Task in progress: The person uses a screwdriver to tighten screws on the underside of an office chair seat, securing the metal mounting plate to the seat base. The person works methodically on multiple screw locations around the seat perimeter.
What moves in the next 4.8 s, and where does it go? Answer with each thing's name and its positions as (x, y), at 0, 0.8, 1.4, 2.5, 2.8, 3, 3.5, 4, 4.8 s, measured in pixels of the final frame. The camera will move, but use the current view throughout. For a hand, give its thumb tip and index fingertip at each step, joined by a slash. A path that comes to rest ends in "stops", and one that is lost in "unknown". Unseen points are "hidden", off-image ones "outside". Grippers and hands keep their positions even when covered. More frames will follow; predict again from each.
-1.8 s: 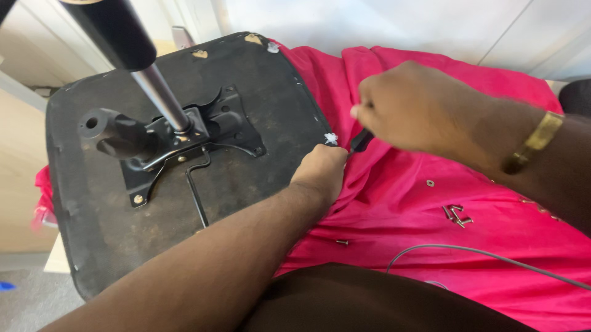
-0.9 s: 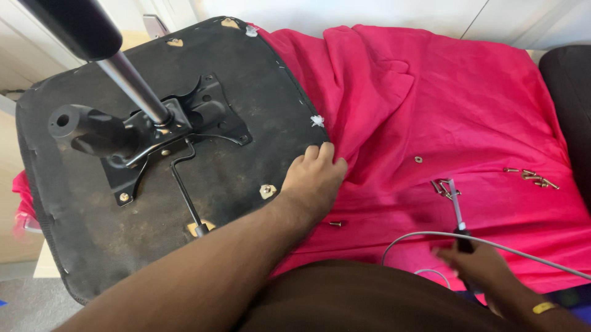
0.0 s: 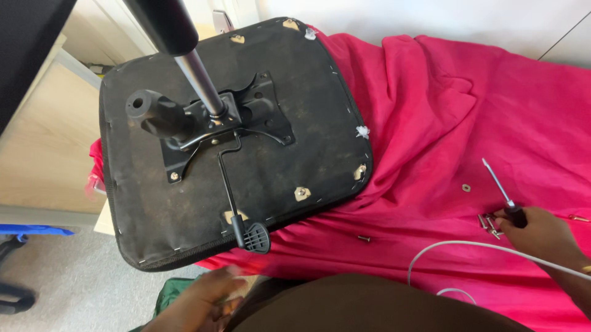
black-handled screwdriver: (514, 213) (508, 198) (337, 160) (345, 167) (340, 164) (337, 136) (311, 127) (306, 130) (336, 147)
small metal screw: (492, 218) (404, 201) (318, 184) (322, 184) (315, 176) (309, 151) (289, 142) stops
left hand: (233, 259)/(242, 269) (188, 242)/(195, 252) (281, 164)/(279, 148) (251, 139)/(262, 147) (256, 141)/(264, 141) (268, 155)/(275, 144) (288, 177)/(279, 166) (289, 146)/(292, 136) (291, 144)/(289, 136)
right hand: (499, 222)/(501, 220) (486, 199)/(492, 197) (320, 181)/(319, 178) (325, 182)/(326, 182) (321, 180)/(318, 180) (314, 155)/(311, 153) (295, 141)/(293, 141) (293, 142)/(297, 147) (356, 163)/(351, 139)

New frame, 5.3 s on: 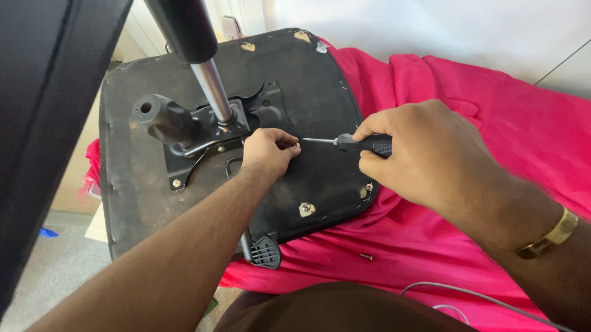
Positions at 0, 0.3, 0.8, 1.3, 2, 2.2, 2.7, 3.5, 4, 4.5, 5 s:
black-handled screwdriver: (349, 143) (338, 143) (325, 130) (320, 121) (310, 123) (310, 122) (309, 126) (323, 131) (332, 135) (321, 139) (317, 131)
right hand: (367, 156)/(361, 138) (356, 156)/(352, 139) (340, 139)/(333, 123) (330, 131)/(317, 100) (315, 125)/(308, 108) (315, 120)/(311, 102) (308, 121)/(314, 108) (313, 155)/(298, 156) (346, 144)/(341, 128) (332, 147)/(330, 131) (321, 121)/(330, 119)

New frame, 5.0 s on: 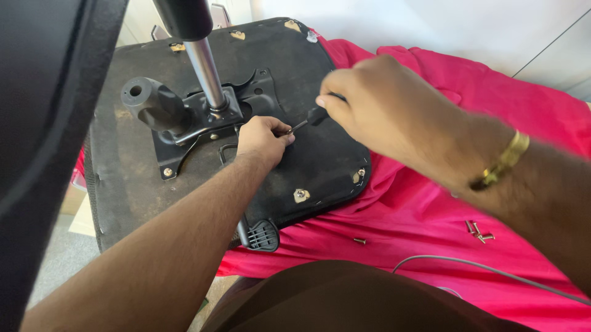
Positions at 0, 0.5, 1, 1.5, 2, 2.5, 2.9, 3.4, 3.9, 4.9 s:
black-handled screwdriver: (317, 114) (309, 103) (302, 102) (303, 111) (300, 94) (304, 98) (298, 90) (304, 93) (308, 95) (312, 93)
left hand: (293, 140)/(288, 133) (291, 143)/(289, 136) (290, 141)/(288, 137) (290, 139)/(290, 136) (289, 138)/(290, 132) (289, 138)/(289, 132) (288, 138)/(288, 130) (300, 149)/(270, 118) (305, 155)/(275, 122) (290, 149)/(277, 120)
right hand: (321, 104)/(330, 102) (323, 104)/(313, 74) (313, 106)/(300, 74) (308, 117)/(322, 87) (299, 104)/(293, 88) (303, 65)/(285, 71) (285, 49)/(287, 65) (304, 41)/(294, 65) (321, 60)/(305, 69) (312, 53)/(303, 56)

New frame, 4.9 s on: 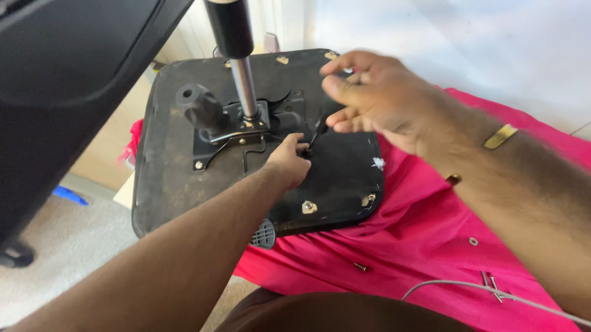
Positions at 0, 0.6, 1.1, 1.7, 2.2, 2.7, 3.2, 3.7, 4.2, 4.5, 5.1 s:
black-handled screwdriver: (327, 116) (328, 120) (330, 110) (322, 101) (314, 104) (316, 106) (313, 108) (319, 107) (312, 115) (300, 117) (306, 112)
left hand: (307, 165)/(301, 136) (309, 151)/(305, 137) (306, 147)/(309, 137) (310, 149)/(308, 142) (312, 147)/(307, 139) (314, 150)/(309, 141) (309, 148)/(307, 141) stops
right hand: (330, 82)/(325, 83) (340, 100)/(329, 102) (337, 84)/(338, 91) (330, 82)/(313, 82) (320, 94)/(311, 85) (315, 92)/(309, 85) (315, 94)/(303, 73) (325, 86)/(320, 82) (306, 98)/(311, 92) (298, 102)/(293, 88) (297, 94)/(307, 90)

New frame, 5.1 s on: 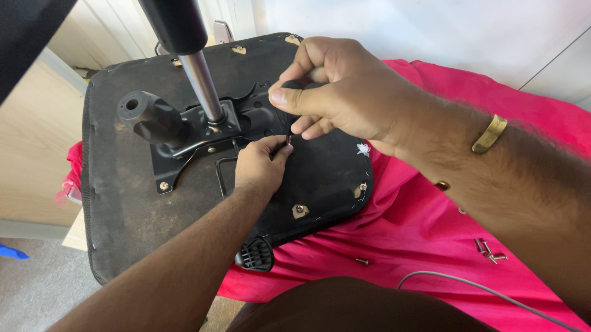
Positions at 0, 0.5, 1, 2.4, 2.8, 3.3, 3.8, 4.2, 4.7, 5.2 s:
black-handled screwdriver: (289, 113) (290, 110) (288, 112) (285, 117) (283, 120) (282, 122) (278, 123) (284, 119) (291, 112) (284, 111)
left hand: (292, 148)/(290, 143) (294, 147)/(288, 139) (291, 146)/(289, 141) (290, 145)/(286, 141) (286, 148)/(285, 146) (289, 151)/(282, 146) (287, 144)/(285, 139) (284, 143)/(286, 141) (290, 145)/(289, 142) (281, 143)/(290, 144)
right hand: (278, 94)/(286, 87) (284, 86)/(273, 89) (279, 90)/(272, 84) (276, 117)/(277, 78) (278, 121)/(268, 81) (280, 116)/(285, 83) (282, 120)/(277, 87) (281, 108)/(282, 79) (290, 100)/(293, 64) (292, 95)/(286, 70)

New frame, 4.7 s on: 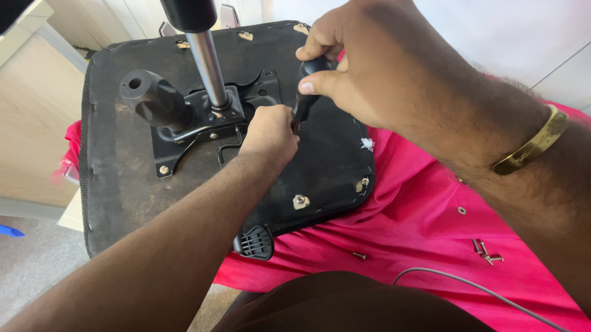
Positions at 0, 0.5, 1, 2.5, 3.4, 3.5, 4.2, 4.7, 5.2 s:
black-handled screwdriver: (304, 101) (297, 100) (301, 99) (287, 116) (297, 106) (299, 108) (301, 102) (313, 102) (320, 100)
right hand: (303, 88)/(308, 51) (306, 83)/(301, 57) (315, 87)/(309, 57) (303, 118)/(274, 95) (314, 99)/(293, 80) (309, 102)/(300, 78) (319, 100)/(306, 74) (320, 98)/(307, 70) (314, 88)/(326, 61)

